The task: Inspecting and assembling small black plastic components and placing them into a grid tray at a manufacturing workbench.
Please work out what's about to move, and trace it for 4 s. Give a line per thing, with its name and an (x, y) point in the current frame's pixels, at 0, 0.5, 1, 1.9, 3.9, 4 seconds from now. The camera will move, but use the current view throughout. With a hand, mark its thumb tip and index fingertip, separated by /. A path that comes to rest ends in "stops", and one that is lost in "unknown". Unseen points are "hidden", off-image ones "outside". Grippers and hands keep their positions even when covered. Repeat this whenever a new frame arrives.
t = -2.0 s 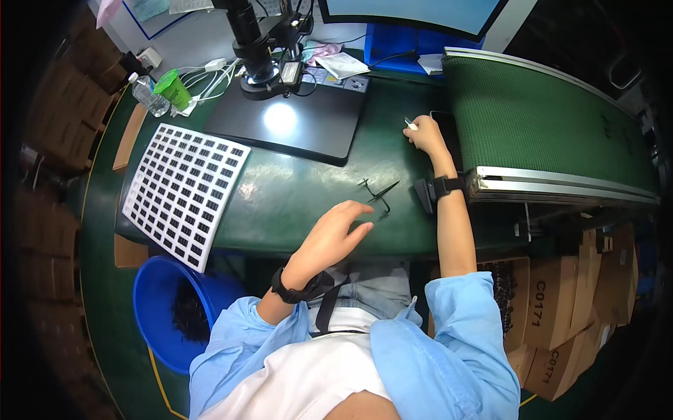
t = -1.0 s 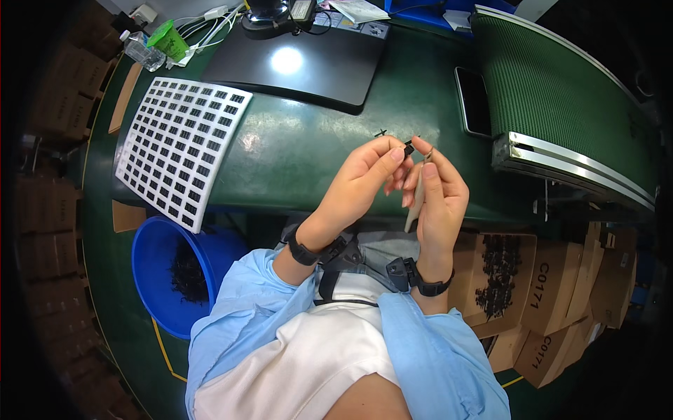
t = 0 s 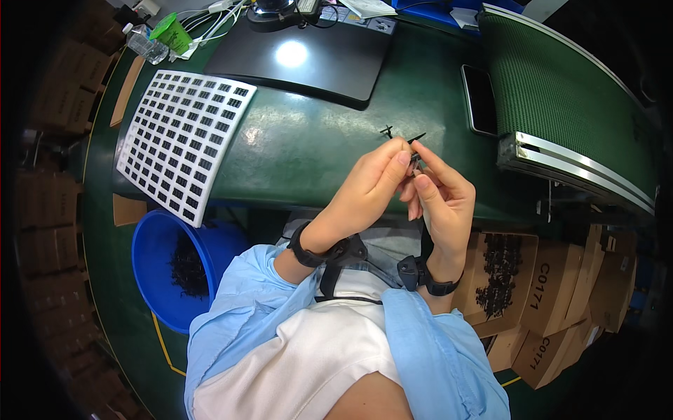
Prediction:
white-handled craft knife: (417, 181) (415, 178) (416, 168) (420, 161) (421, 162) (437, 154)
left hand: (409, 152)/(407, 175) (404, 152)/(406, 170) (400, 145)/(402, 163) (284, 51)/(280, 54) (300, 53)/(295, 51) (301, 52)/(290, 50)
right hand: (418, 177)/(413, 146) (415, 173)/(411, 145) (415, 167)/(411, 140) (417, 160)/(416, 146) (420, 157)/(420, 145) (428, 148)/(429, 132)

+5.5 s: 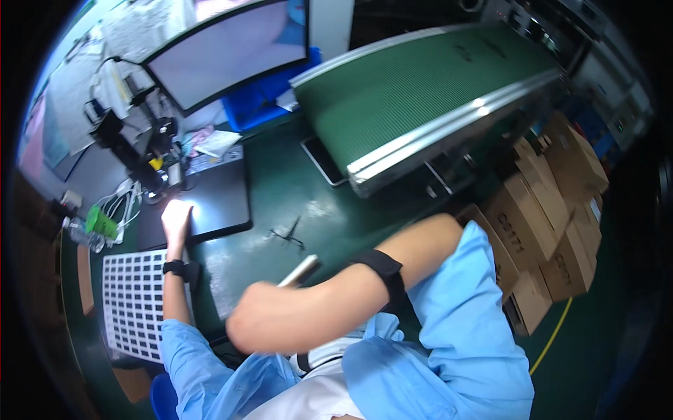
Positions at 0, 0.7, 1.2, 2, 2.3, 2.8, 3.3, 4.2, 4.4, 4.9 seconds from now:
white-handled craft knife: (297, 274) (315, 244) (318, 236) (280, 267) (265, 283) (242, 308) (221, 331) (301, 229) (244, 224) (163, 304)
black branched plastic sprue: (287, 236) (287, 236) (287, 236) (287, 236) (287, 236) (287, 236) (287, 236) (283, 235) (224, 229) hidden
left hand: (188, 207)/(185, 207) (189, 209)/(188, 208) (190, 204)/(187, 204) (132, 315)/(129, 310) (109, 319)/(105, 318) (106, 307)/(103, 305) (106, 310)/(104, 310) (102, 311)/(102, 313) (150, 310)/(153, 314) (306, 408)/(310, 391)
right hand: (270, 335)/(242, 330) (315, 244)/(306, 242) (318, 238)/(310, 235) (274, 279)/(260, 271) outside/(202, 419) outside/(221, 419) (220, 335)/(228, 347) (297, 235)/(301, 228) (237, 231)/(239, 225) (166, 317)/(168, 301)

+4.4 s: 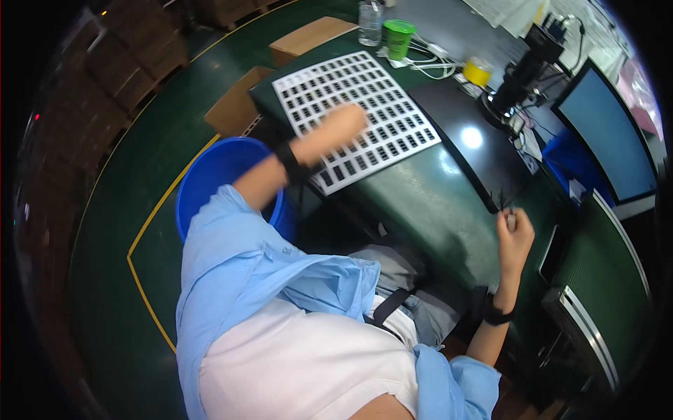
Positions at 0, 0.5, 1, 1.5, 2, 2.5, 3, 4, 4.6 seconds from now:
white-handled craft knife: (511, 219) (422, 159) (512, 267) (514, 269) (523, 269) (585, 322) (575, 310) (549, 281) (511, 284)
black branched plastic sprue: hidden hidden hidden hidden hidden hidden (629, 305) (567, 263) (542, 253)
left hand: (358, 125)/(353, 128) (453, 386)/(482, 382) outside outside (526, 382)/(532, 382) (506, 326)/(511, 332) (494, 314)/(498, 316) (533, 276)/(536, 265) (520, 255)/(517, 254)
right hand: (503, 214)/(507, 214) (410, 167)/(423, 163) (508, 258)/(507, 266) (506, 265)/(505, 272) (518, 263)/(516, 269) (583, 317)/(582, 316) unknown

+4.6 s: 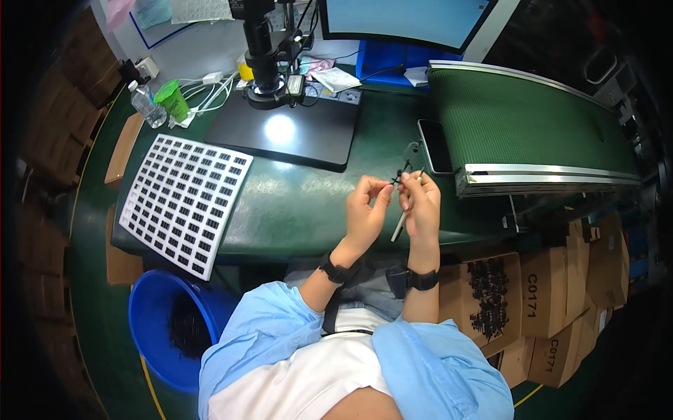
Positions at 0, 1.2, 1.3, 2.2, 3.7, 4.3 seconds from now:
white-handled craft knife: (404, 215) (394, 198) (393, 198) (390, 198) (396, 212) (401, 212)
black branched plastic sprue: (405, 168) (395, 190) stops
left hand: (389, 187)/(386, 188) (380, 187)/(378, 183) (382, 190)/(378, 186) (380, 192)/(378, 189) (279, 123)/(274, 122) (253, 130)/(252, 132)
right hand: (406, 174)/(408, 182) (388, 195)/(386, 177) (387, 197)/(385, 178) (389, 197)/(384, 179) (398, 211)/(391, 200) (401, 211)/(395, 202)

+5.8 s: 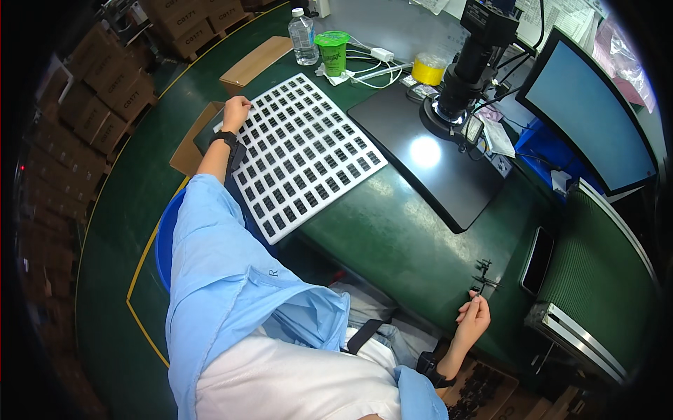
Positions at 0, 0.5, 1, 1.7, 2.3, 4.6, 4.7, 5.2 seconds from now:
black branched plastic sprue: (484, 278) (484, 278) (484, 278) (484, 278) (484, 278) (487, 255) (475, 257) (462, 275)
left hand: (249, 106)/(248, 105) (250, 106)/(249, 104) (247, 105)/(249, 103) (249, 107)/(247, 105) (248, 100)/(246, 100) (474, 283)/(477, 270) (473, 278)/(473, 273) (458, 251)/(459, 253)

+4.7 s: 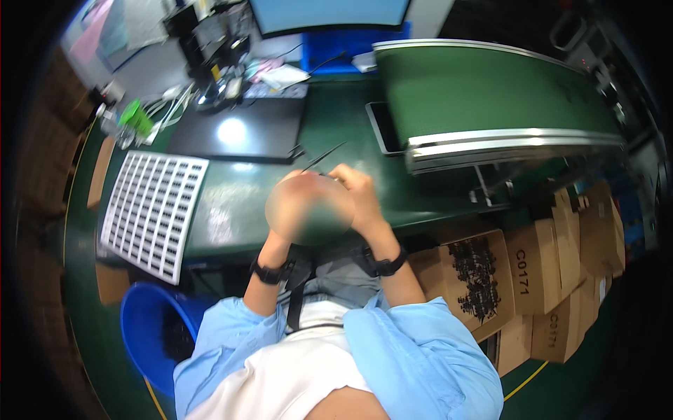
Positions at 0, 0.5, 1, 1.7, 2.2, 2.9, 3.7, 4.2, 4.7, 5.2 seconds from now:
white-handled craft knife: hidden (336, 192) (312, 185) (315, 175) (368, 261) (452, 211) (345, 168) (347, 163) (352, 162) (358, 162)
black branched plastic sprue: (310, 165) (324, 188) (315, 197) stops
left hand: (317, 179)/(318, 176) (293, 172)/(299, 174) (295, 174)/(302, 178) (293, 172)/(297, 173) (225, 129)/(223, 126) (234, 120)/(231, 119) (232, 128)/(231, 128) (226, 127)/(225, 125) (125, 182)/(125, 177) (115, 203)/(113, 201)
right hand: (325, 186)/(333, 180) (329, 194)/(335, 195) (309, 188)/(305, 169) (315, 180)/(309, 165) (249, 288)/(246, 277) (339, 291)/(328, 290) (321, 147)/(311, 154) (329, 139)/(315, 144) (336, 136)/(324, 140) (346, 135)/(332, 137)

